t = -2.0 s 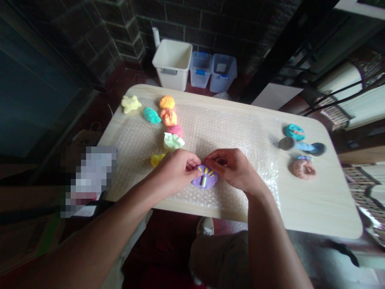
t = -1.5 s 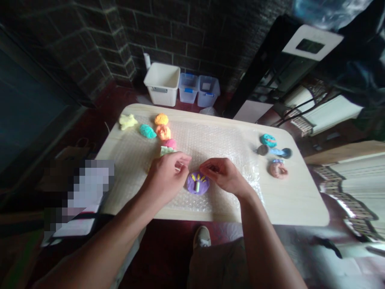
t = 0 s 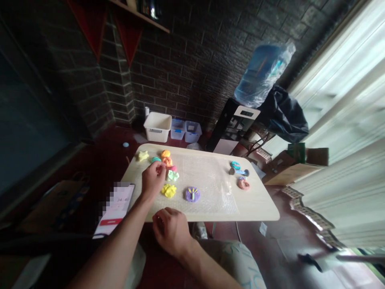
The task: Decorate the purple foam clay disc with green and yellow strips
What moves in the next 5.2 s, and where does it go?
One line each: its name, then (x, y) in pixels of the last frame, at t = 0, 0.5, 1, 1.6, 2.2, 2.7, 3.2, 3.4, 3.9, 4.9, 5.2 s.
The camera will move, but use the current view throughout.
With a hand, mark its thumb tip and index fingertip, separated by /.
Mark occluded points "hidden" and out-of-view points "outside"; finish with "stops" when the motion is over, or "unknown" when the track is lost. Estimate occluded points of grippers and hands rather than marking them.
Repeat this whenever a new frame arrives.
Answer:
bright yellow clay lump: (169, 191) (170, 190) (170, 185) (172, 192) (164, 188) (163, 186) (163, 185) (164, 186) (165, 192) (164, 189) (165, 185)
left hand: (164, 167)/(166, 167) (164, 191)/(168, 181) (170, 190)/(172, 183) (175, 200)/(175, 191) (165, 194)/(169, 183) (167, 191)/(168, 181) (167, 190)/(168, 181) (168, 191)/(169, 182) (164, 197)/(171, 193) (163, 191)/(168, 191) (164, 187)/(170, 182)
right hand: (156, 220)/(155, 224) (161, 215)/(159, 220) (181, 192)/(179, 186) (176, 197)/(172, 202) (170, 197)/(164, 198) (166, 196)/(164, 199) (168, 189)/(165, 200) (167, 190)/(167, 199) (168, 196)/(169, 199) (175, 187)/(174, 196) (173, 186)/(172, 201)

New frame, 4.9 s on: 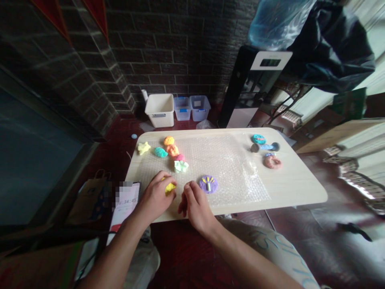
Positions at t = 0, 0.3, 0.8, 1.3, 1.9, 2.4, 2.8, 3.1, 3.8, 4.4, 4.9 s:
bright yellow clay lump: (170, 188) (171, 184) (168, 181) (166, 178) stops
left hand: (172, 188)/(177, 187) (172, 183)/(177, 177) (179, 183)/(180, 186) (183, 188)/(185, 192) (184, 187)/(182, 189) (182, 184)/(184, 189) (183, 183)/(183, 188) (183, 185)/(183, 183) (182, 183)/(183, 181) (180, 185)/(179, 190) (180, 186)/(180, 186)
right hand: (184, 184)/(184, 194) (179, 185)/(182, 201) (180, 186)/(181, 192) (180, 191)/(175, 188) (182, 191)/(175, 193) (181, 189)/(178, 188) (181, 189)/(179, 189) (183, 188)/(182, 190) (183, 185)/(181, 187) (176, 190)/(174, 190) (181, 187)/(182, 192)

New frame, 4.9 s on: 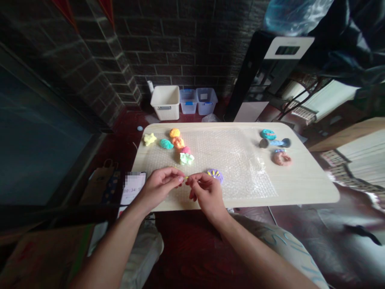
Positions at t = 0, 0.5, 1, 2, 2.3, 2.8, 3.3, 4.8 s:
right hand: (187, 178)/(187, 184) (186, 178)/(184, 183) (186, 179)/(186, 186) (185, 179)/(188, 183) (187, 177)/(187, 181) (189, 175)/(188, 179) (186, 180)/(193, 171) (186, 180)/(185, 186)

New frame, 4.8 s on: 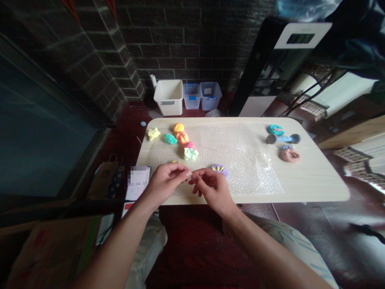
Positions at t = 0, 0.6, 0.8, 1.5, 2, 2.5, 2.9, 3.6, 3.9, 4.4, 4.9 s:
small yellow clay strip: (191, 173) (191, 172) (191, 172) (192, 171) (192, 177) (194, 176) (193, 176) (193, 175) (194, 173) (202, 171) (213, 172)
left hand: (193, 171)/(192, 177) (192, 171)/(191, 176) (192, 171)/(191, 176) (190, 170)/(190, 169) (192, 178)/(197, 177) (192, 176)/(195, 178) (191, 176)/(194, 177) (192, 175)/(193, 169) (194, 173)/(193, 174) (204, 171)/(202, 174) (215, 173)/(211, 176)
right hand: (191, 175)/(190, 180) (192, 175)/(191, 180) (192, 174)/(192, 180) (193, 174)/(194, 179) (193, 178)/(195, 182) (193, 177)/(194, 183) (195, 175)/(195, 182) (195, 176)/(196, 181) (196, 174)/(196, 181) (205, 193)/(204, 200) (204, 233)/(208, 228)

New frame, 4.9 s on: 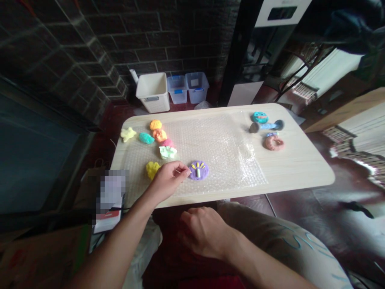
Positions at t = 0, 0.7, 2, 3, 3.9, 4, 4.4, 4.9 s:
purple foam clay disc: (199, 170) (199, 170) (199, 170) (199, 170) (190, 167) (187, 167) (179, 167) (176, 170)
left hand: (191, 171)/(189, 174) (192, 169)/(191, 172) (190, 169)/(189, 171) (186, 172)/(188, 170) (187, 165)/(184, 163) (184, 166)/(180, 164) (176, 164)/(173, 164) (176, 169)/(170, 166)
right hand: (182, 236)/(188, 229) (183, 238)/(189, 231) (184, 241)/(190, 233) (214, 170)/(213, 164) (200, 165)/(197, 162) (197, 166)/(195, 162) (191, 164)/(189, 162) (188, 166)/(186, 164)

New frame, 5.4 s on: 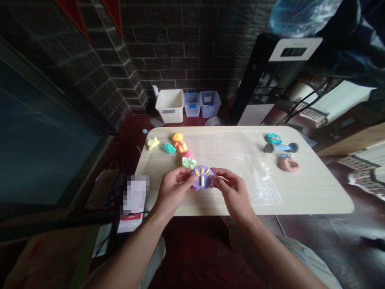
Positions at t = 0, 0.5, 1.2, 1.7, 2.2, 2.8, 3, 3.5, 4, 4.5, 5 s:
purple foam clay disc: (202, 177) (200, 176) (195, 177) (192, 177) (194, 178) (194, 179) (194, 178) (193, 179) (192, 181) stops
small yellow clay strip: hidden (194, 176) (190, 176) (185, 177) (187, 178) (187, 178) (188, 178) (187, 179) hidden hidden hidden
left hand: (201, 176)/(195, 174) (194, 173)/(193, 173) (182, 179)/(181, 173) (179, 181)/(184, 174) (181, 182)/(185, 177) (187, 180)/(190, 176) (184, 180)/(185, 173) (182, 181)/(186, 177) (187, 182)/(185, 176) (190, 185)/(190, 181) (191, 185)/(191, 181)
right hand: (211, 175)/(209, 172) (210, 172)/(207, 170) (204, 174)/(203, 172) (200, 176)/(200, 174) (202, 177)/(201, 174) (202, 176)/(201, 174) (203, 176)/(202, 174) (201, 177)/(201, 175) (200, 178)/(200, 175) (197, 182)/(201, 179) (197, 182)/(202, 180)

